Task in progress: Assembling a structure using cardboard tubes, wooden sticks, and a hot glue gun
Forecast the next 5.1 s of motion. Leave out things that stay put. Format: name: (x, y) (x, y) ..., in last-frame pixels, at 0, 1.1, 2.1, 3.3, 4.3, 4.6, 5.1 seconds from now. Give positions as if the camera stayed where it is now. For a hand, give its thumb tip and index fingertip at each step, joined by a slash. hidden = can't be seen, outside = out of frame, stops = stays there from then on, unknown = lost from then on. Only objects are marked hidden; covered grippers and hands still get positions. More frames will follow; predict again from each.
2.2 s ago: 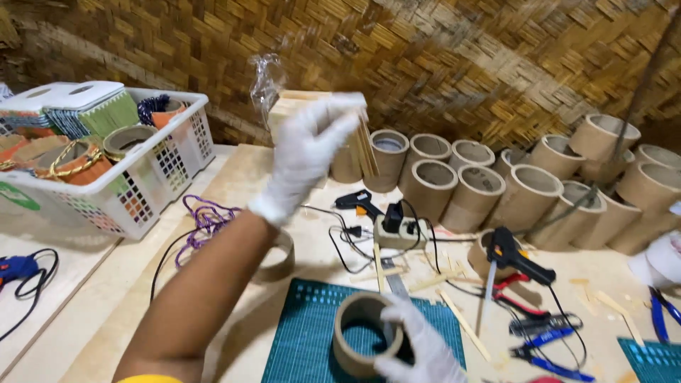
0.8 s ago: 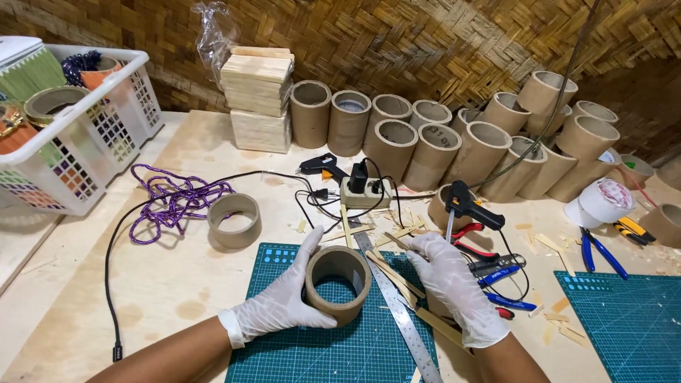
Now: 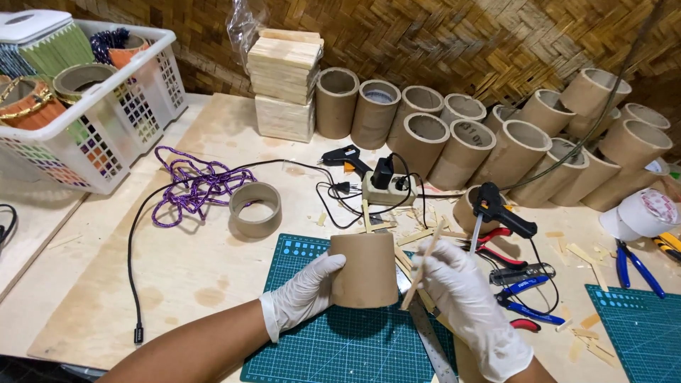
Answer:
wide cardboard tube: (363, 270) (366, 282) stops
flat wooden stick: (422, 266) (395, 277) (379, 289) (377, 287) stops
left hand: (341, 257)/(363, 242) (348, 274)/(366, 242) (372, 312)/(349, 232) stops
right hand: (424, 258)/(419, 248) (394, 274)/(393, 255) (378, 291)/(386, 261) (378, 291)/(392, 257) (380, 287)/(389, 259) (380, 287)/(387, 261) (395, 278)/(401, 248)

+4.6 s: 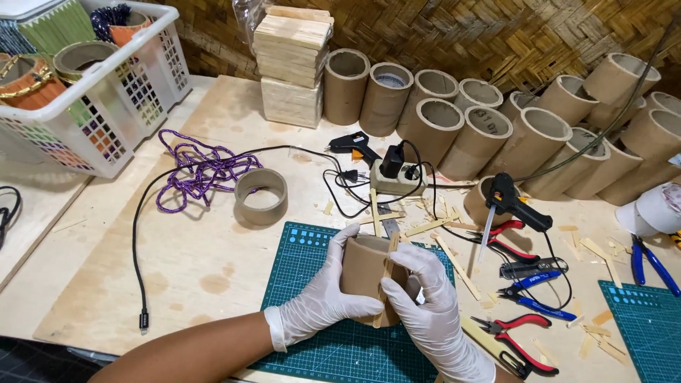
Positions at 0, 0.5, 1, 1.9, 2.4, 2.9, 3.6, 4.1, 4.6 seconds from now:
wide cardboard tube: (373, 278) (373, 278) (376, 285) (365, 262) stops
flat wooden stick: (386, 279) (382, 279) (386, 289) (372, 265) (372, 268) (372, 266) stops
blue-handled cutters: (527, 293) (527, 293) (527, 293) (527, 293) (527, 293) (536, 294) (553, 312) (575, 317) (447, 320)
left hand: (381, 305)/(358, 226) (379, 305)/(358, 228) (382, 315)/(365, 232) (375, 288)/(344, 216) (374, 292)/(343, 216) (375, 288)/(344, 216) stops
right hand: (388, 281)/(395, 255) (404, 273)/(410, 242) (526, 305)/(517, 281) (521, 356)/(516, 342) (551, 315)/(543, 306) (550, 319)/(542, 304) (564, 315)/(558, 315) (577, 336)/(553, 312) (455, 328)/(428, 292)

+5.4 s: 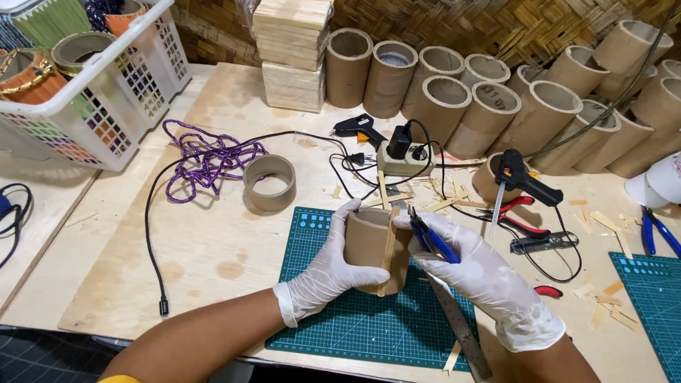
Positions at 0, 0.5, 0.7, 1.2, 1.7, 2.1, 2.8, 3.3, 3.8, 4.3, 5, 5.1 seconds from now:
wide cardboard tube: (377, 250) (376, 252) (377, 251) (371, 241) (373, 247) (373, 246) (373, 247) (373, 246) (382, 259) (381, 254) (365, 241) (364, 241)
flat wooden stick: (388, 251) (388, 253) (388, 252) (382, 242) (386, 250) (386, 250) (386, 250) (385, 249) (395, 263) (399, 266) (381, 233) (380, 233)
blue-handled cutters: (430, 237) (431, 241) (431, 240) (425, 258) (424, 260) (424, 259) (425, 259) (424, 258) (451, 233) (444, 246) (398, 261) (397, 261)
left hand: (385, 277)/(361, 205) (385, 275)/(360, 204) (383, 276)/(359, 204) (379, 267)/(351, 197) (383, 273)/(357, 202) (383, 273)/(358, 201) (382, 272)/(359, 202) (380, 271)/(358, 200) (392, 291)/(369, 211) (396, 298)/(372, 211) (376, 260)/(348, 199) (376, 260)/(348, 199)
right hand: (411, 250)/(396, 221) (415, 254)/(399, 219) (414, 254)/(400, 219) (417, 274)/(406, 235) (413, 275)/(407, 229) (414, 272)/(407, 229) (413, 270)/(408, 233) (411, 268)/(406, 234) (419, 244)/(421, 213) (421, 248)/(418, 229) (377, 282)/(387, 235) (378, 283)/(387, 235)

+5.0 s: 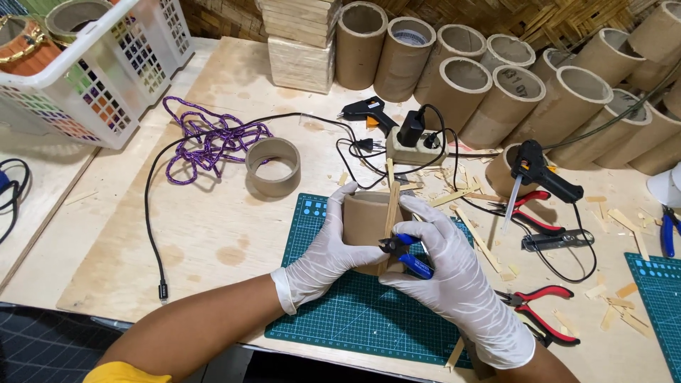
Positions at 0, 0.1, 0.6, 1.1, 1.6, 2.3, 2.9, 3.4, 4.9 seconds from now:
flat wooden stick: (390, 223) (390, 223) (391, 226) (391, 236) (395, 242) stops
blue-handled cutters: (406, 253) (406, 253) (409, 246) (440, 241) (436, 252) (439, 251) (440, 252) (439, 251) (434, 246)
left hand: (384, 252)/(356, 185) (384, 252)/(356, 186) (388, 255)/(358, 186) (386, 261)/(361, 187) (389, 266)/(367, 190) stops
right hand: (384, 274)/(397, 225) (384, 275)/(396, 226) (386, 267)/(394, 221) (421, 253)/(421, 219) (423, 266)/(425, 237) (428, 262)/(420, 226) (427, 264)/(423, 224) (425, 263)/(420, 226) (423, 258)/(414, 219)

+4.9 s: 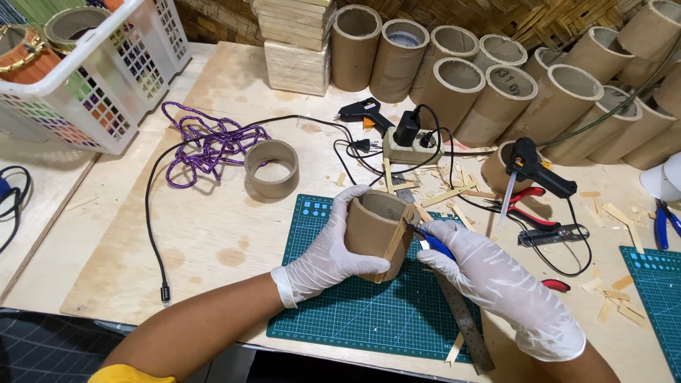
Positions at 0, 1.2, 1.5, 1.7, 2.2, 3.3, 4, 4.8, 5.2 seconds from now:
blue-handled cutters: (431, 243) (429, 231) (430, 230) stops
left hand: (387, 265)/(368, 190) (396, 269)/(368, 190) (397, 265)/(368, 188) stops
right hand: (420, 254)/(411, 217) (418, 224)/(424, 235) (417, 228)/(420, 224) (422, 230)/(414, 211) (424, 237)/(428, 226) (428, 235)/(428, 226) (422, 228)/(421, 216) (425, 230)/(419, 213) (428, 231)/(419, 217)

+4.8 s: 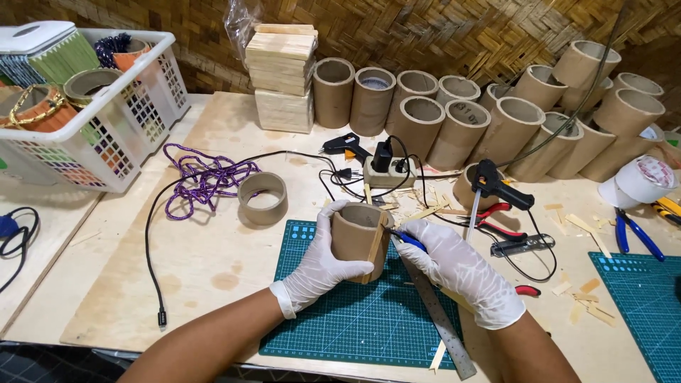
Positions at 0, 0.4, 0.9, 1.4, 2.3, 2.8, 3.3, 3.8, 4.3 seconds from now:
wide cardboard tube: (361, 242) (362, 241) (364, 241) (362, 242) (342, 217) (350, 223) (346, 230) (350, 236) (354, 240)
flat wooden stick: (375, 246) (375, 244) (376, 246) (372, 255) (361, 231) (367, 242) (351, 234) (362, 244) (366, 243)
blue-handled cutters: (409, 239) (407, 238) (407, 240) (408, 227) (402, 227) (401, 243) (405, 237) (431, 236) (431, 236)
left hand: (379, 272)/(348, 203) (379, 273)/(348, 204) (380, 275)/(350, 205) (380, 271)/(349, 203) (367, 246)/(320, 191) (373, 254)/(333, 197) (359, 248)/(323, 193) (360, 261)/(332, 200) (362, 258)/(336, 205)
right hand: (400, 241)/(395, 228) (403, 242)/(395, 231) (396, 239)/(397, 233) (406, 221)/(404, 244) (406, 229)/(405, 220) (389, 239)/(390, 228) (403, 244)/(410, 226) (361, 281)/(366, 237) (372, 275)/(370, 234)

